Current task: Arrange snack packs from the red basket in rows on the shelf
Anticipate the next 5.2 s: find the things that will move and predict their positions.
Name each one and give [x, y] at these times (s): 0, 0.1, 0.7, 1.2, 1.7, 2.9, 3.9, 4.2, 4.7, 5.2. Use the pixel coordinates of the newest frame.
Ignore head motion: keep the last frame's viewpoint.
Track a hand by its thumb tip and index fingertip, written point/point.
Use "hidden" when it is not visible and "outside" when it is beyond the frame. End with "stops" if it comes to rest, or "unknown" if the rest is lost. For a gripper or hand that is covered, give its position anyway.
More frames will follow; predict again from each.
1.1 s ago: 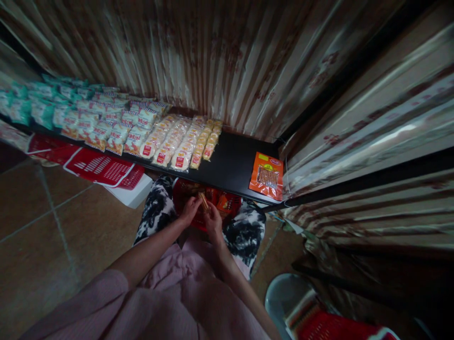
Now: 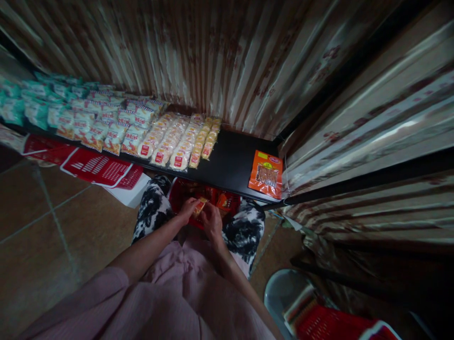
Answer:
small yellow snack pack: [199, 207] [200, 208] [204, 207] [210, 203] [212, 198] [212, 188] [209, 167] [209, 164] [206, 163] [206, 160]
left hand: [200, 201]/[199, 203] [201, 203]/[200, 205] [203, 196]/[203, 194] [211, 196]/[210, 194] [211, 191]/[209, 190] [208, 185]/[210, 182] [207, 177]/[210, 170] [207, 176]/[212, 168] [205, 174]/[210, 166] [200, 167]/[206, 158]
right hand: [204, 213]/[205, 204] [204, 213]/[207, 202] [206, 210]/[209, 204] [213, 206]/[215, 201] [217, 202]/[219, 197] [215, 192]/[216, 192] [213, 169]/[214, 163] [212, 165]/[214, 160] [209, 161]/[211, 156] [208, 159]/[210, 159]

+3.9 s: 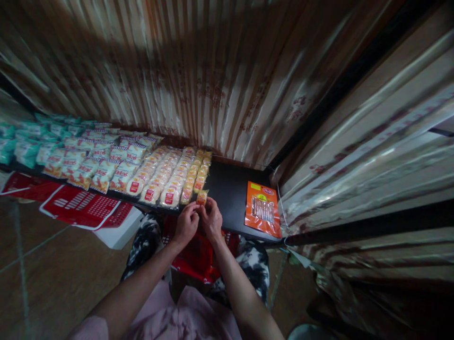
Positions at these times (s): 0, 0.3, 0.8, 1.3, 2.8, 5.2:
small yellow snack pack: [201, 198] [202, 195] [199, 193] [198, 190] [199, 187] [195, 193]
left hand: [198, 216]/[201, 208] [198, 215]/[203, 206] [196, 213]/[201, 203] [190, 204]/[196, 194] [196, 205]/[198, 192] unknown
right hand: [204, 206]/[206, 199] [204, 202]/[206, 195] [201, 197]/[202, 191] [199, 195]/[201, 194] [201, 195]/[202, 188] unknown

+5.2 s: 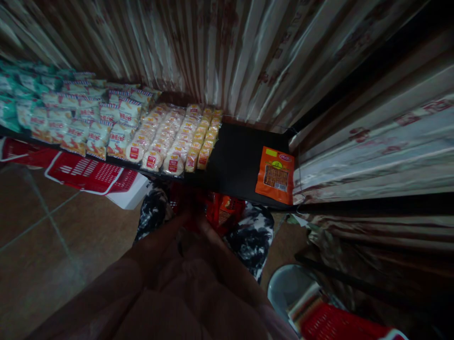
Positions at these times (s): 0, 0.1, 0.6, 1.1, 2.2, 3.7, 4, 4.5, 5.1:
small yellow snack pack: hidden hidden hidden [198, 205] [209, 209] [208, 211] [207, 211] [208, 210] [205, 212]

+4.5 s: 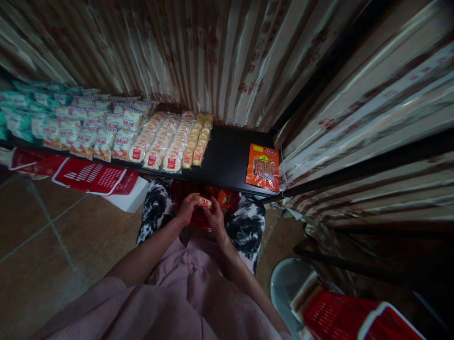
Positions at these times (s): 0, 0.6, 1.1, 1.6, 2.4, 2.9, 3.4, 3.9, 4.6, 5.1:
small yellow snack pack: [205, 202] [202, 204] [201, 202] [201, 203] [204, 196] [206, 185] [204, 178] [203, 169] [197, 161] [196, 160]
left hand: [200, 203]/[200, 195] [197, 205]/[198, 195] [196, 206]/[198, 197] [197, 204]/[197, 196] [199, 194]/[198, 186] [199, 194]/[199, 189] [194, 190]/[198, 184] [192, 183]/[197, 175] [189, 179]/[194, 168] [189, 175]/[194, 166]
right hand: [205, 207]/[211, 197] [207, 207]/[208, 201] [206, 210]/[205, 207] [206, 208]/[206, 205] [205, 204]/[207, 199] [206, 194]/[207, 190] [204, 186]/[205, 182] [204, 175]/[205, 171] [198, 165]/[200, 163] [197, 166]/[199, 163]

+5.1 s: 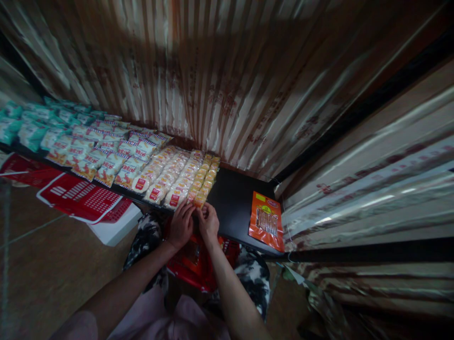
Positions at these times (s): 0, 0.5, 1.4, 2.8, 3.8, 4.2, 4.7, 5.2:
left hand: [190, 217]/[197, 207] [191, 217]/[196, 208] [195, 215]/[197, 203] [195, 212]/[196, 199] [193, 215]/[196, 201] [194, 218]/[197, 204] [194, 221]/[197, 207] [195, 232]/[198, 217]
right hand: [200, 209]/[202, 205] [200, 209]/[203, 205] [205, 207]/[205, 206] [201, 204]/[204, 197] [200, 206]/[204, 197] [201, 209]/[203, 200] [202, 212]/[203, 202] [201, 223]/[199, 213]

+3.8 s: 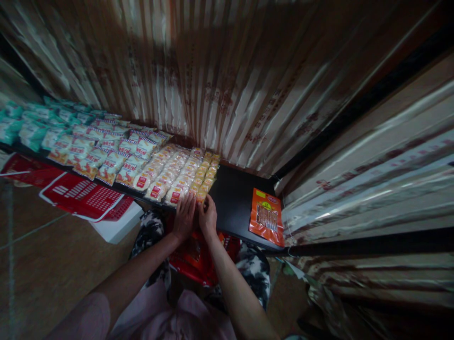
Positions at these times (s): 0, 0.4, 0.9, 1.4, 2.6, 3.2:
left hand: [194, 212]/[197, 198] [195, 215]/[198, 202] [196, 218]/[198, 204] [196, 228]/[200, 213] [197, 227]/[202, 213] [195, 222]/[199, 210]
right hand: [201, 203]/[205, 194] [203, 206]/[204, 197] [203, 209]/[204, 199] [203, 220]/[200, 210] [203, 213]/[203, 203] [202, 213]/[200, 204]

